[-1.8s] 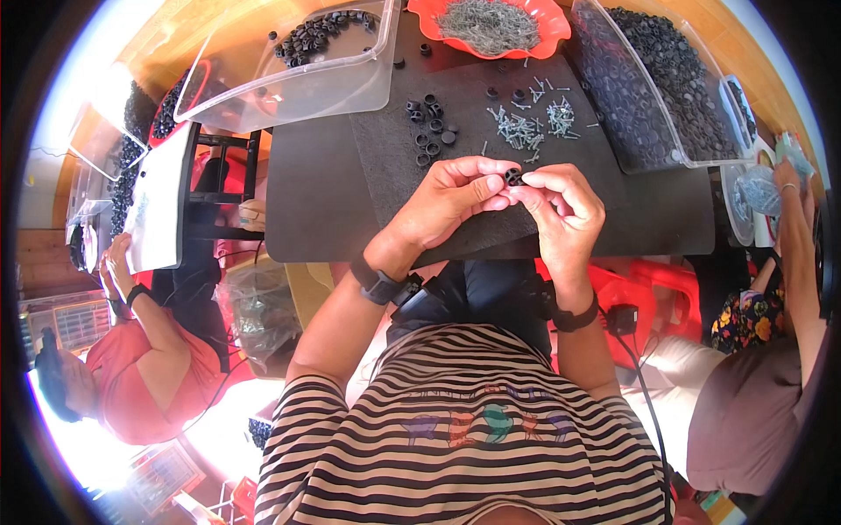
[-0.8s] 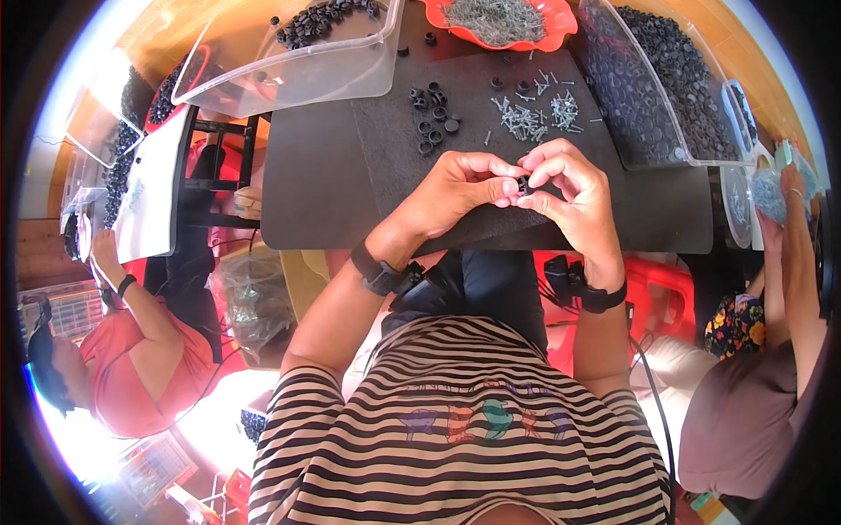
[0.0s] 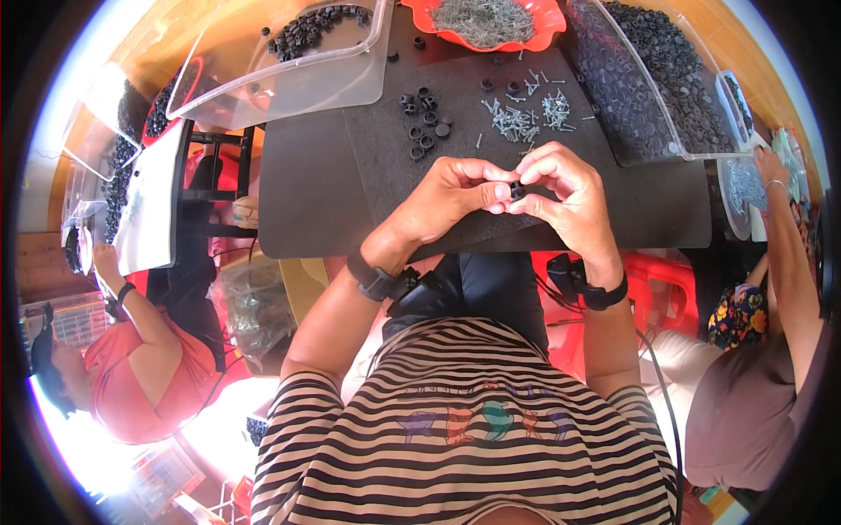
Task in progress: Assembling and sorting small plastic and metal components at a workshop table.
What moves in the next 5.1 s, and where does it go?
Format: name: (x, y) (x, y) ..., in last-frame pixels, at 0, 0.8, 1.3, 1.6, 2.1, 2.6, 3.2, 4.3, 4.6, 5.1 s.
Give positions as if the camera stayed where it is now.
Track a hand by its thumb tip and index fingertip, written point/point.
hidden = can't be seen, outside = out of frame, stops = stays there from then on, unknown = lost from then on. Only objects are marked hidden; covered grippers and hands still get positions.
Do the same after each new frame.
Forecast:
left hand: (507, 191)/(517, 184) (499, 184)/(508, 182) (502, 187)/(510, 183) (502, 188)/(509, 185) (505, 191)/(510, 193) (504, 197)/(510, 195) (494, 180)/(510, 170) (517, 213)/(513, 174) (366, 34)/(375, 13) (401, 156)/(402, 146)
right hand: (515, 203)/(526, 187) (508, 197)/(517, 177) (511, 197)/(518, 178) (510, 200)/(520, 182) (510, 203)/(521, 188) (508, 206)/(519, 190) (504, 188)/(517, 160) (507, 207)/(522, 198) (509, 200)/(536, 149) (525, 178)/(529, 169)

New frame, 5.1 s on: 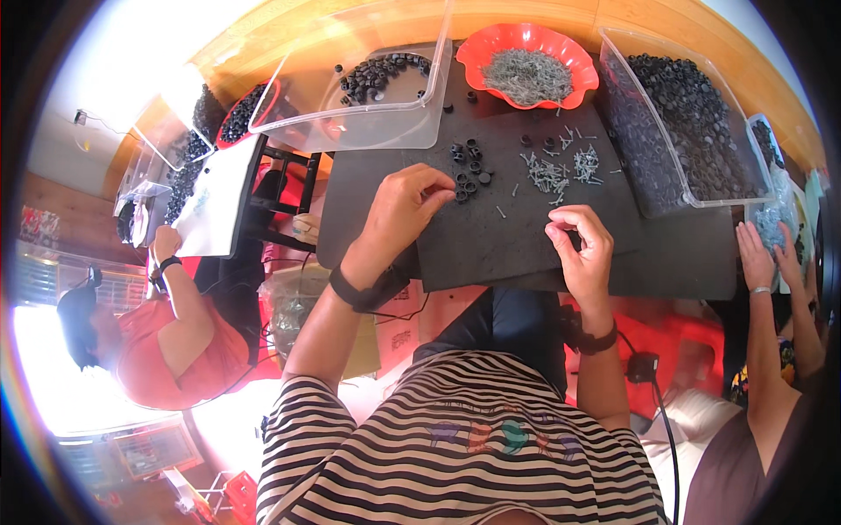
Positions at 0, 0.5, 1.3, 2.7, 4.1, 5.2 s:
small black plastic insert: hidden hidden hidden (562, 211) (534, 228) (534, 225)
left hand: (447, 196)/(449, 188) (489, 166)/(489, 157) (461, 214)/(463, 194) (497, 210)/(500, 203) (525, 221)/(528, 216) (523, 227)/(532, 214)
right hand: (553, 225)/(556, 217) (556, 225)/(560, 217) (543, 215)/(551, 207) (561, 217)/(565, 202) (533, 233)/(539, 223) (535, 229)/(539, 219)

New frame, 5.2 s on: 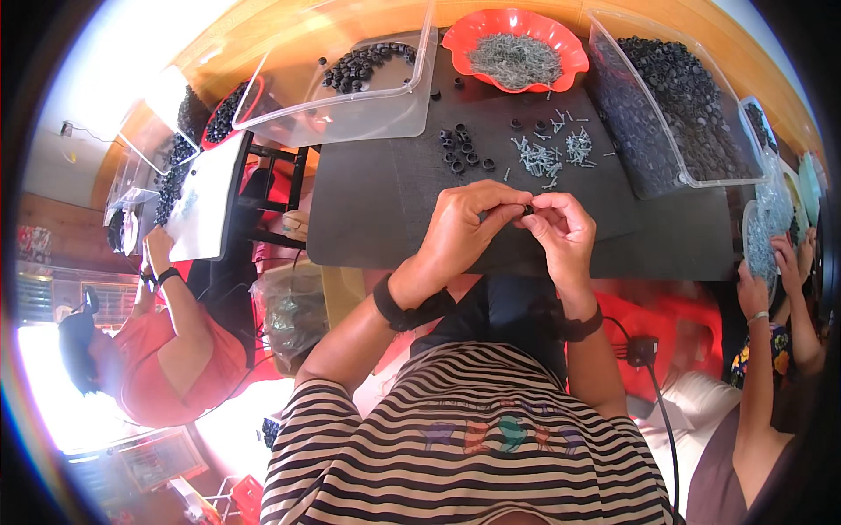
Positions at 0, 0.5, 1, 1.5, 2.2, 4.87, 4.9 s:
black plastic cap: (488, 164) (483, 160) hidden hidden (506, 192) (515, 196) (514, 195)
small black plastic insert: (527, 209) (530, 204) (541, 198) (534, 204) (529, 204) (547, 189) (546, 190)
small grey metal pin: hidden (526, 203) (540, 194) (531, 199) (525, 200) (542, 184) (540, 185)
left hand: (516, 211)/(524, 198) (487, 166)/(493, 147) (464, 198)/(480, 185) (483, 214)/(496, 199) (492, 193)/(504, 185) (506, 198)/(516, 185) (504, 197)/(514, 184)
right hand: (527, 214)/(532, 203) (527, 211)/(534, 201) (539, 206)/(547, 193) (534, 210)/(540, 196) (530, 212)/(535, 198) (545, 197)/(553, 188) (545, 197)/(553, 189)

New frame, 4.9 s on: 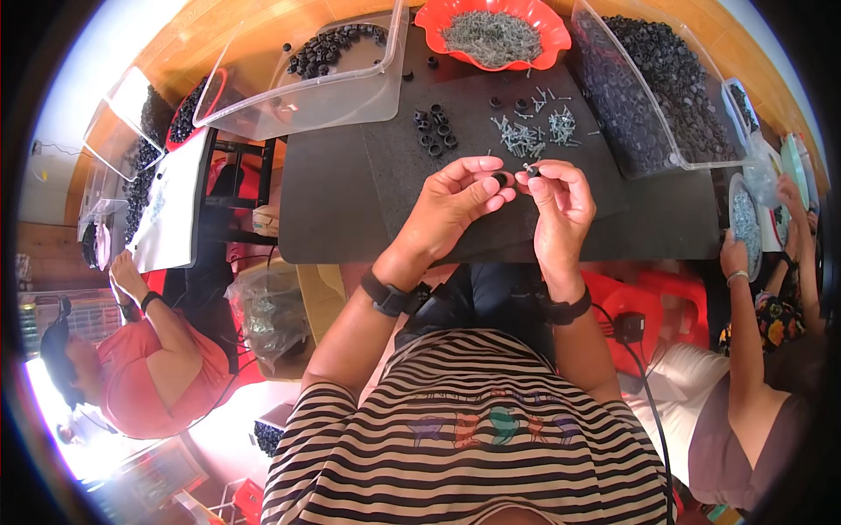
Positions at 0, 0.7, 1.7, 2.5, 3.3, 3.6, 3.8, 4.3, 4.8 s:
black plastic cap: (499, 179) (497, 174) (497, 178) (504, 188) stops
small black plastic insert: (534, 172) (516, 179) (505, 179) hidden hidden hidden hidden hidden hidden
small grey metal pin: (527, 167) (509, 177) hidden hidden hidden hidden hidden hidden hidden
right hand: (532, 180)/(540, 170) (515, 184)/(525, 175) (509, 184)/(514, 176) (505, 196)/(516, 189) (500, 202)/(518, 193) (500, 204)/(523, 188) (500, 208)/(523, 188) (502, 208)/(524, 196) (504, 207)/(521, 197)

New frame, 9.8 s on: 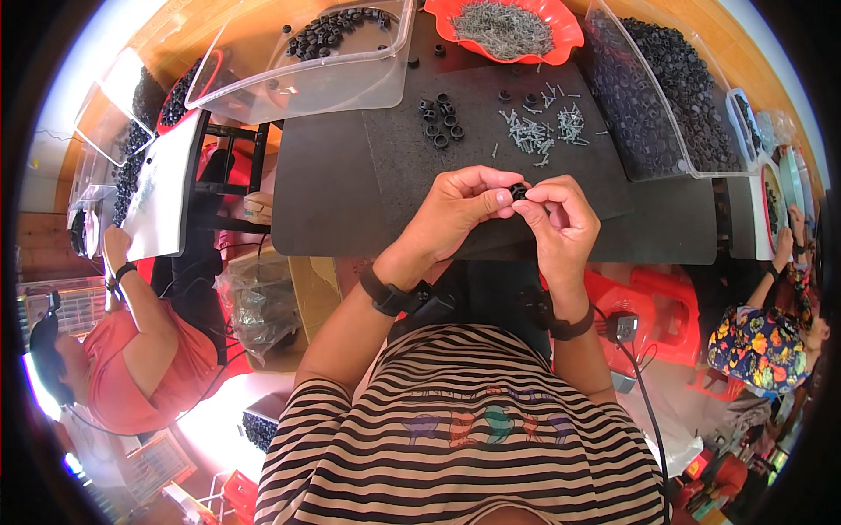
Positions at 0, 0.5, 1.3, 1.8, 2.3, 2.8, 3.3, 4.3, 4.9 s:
black plastic cap: (518, 192) (519, 192) (520, 202) (519, 204) (516, 204) (521, 205) (525, 208) (518, 212) (525, 200)
right hand: (517, 201)/(529, 195) (516, 201)/(532, 189) (516, 212)/(532, 202) (512, 212)/(531, 202) (507, 216)/(520, 200) (510, 216)/(517, 194) (518, 220)/(526, 198) (509, 224)/(514, 205) (523, 211)/(537, 201)

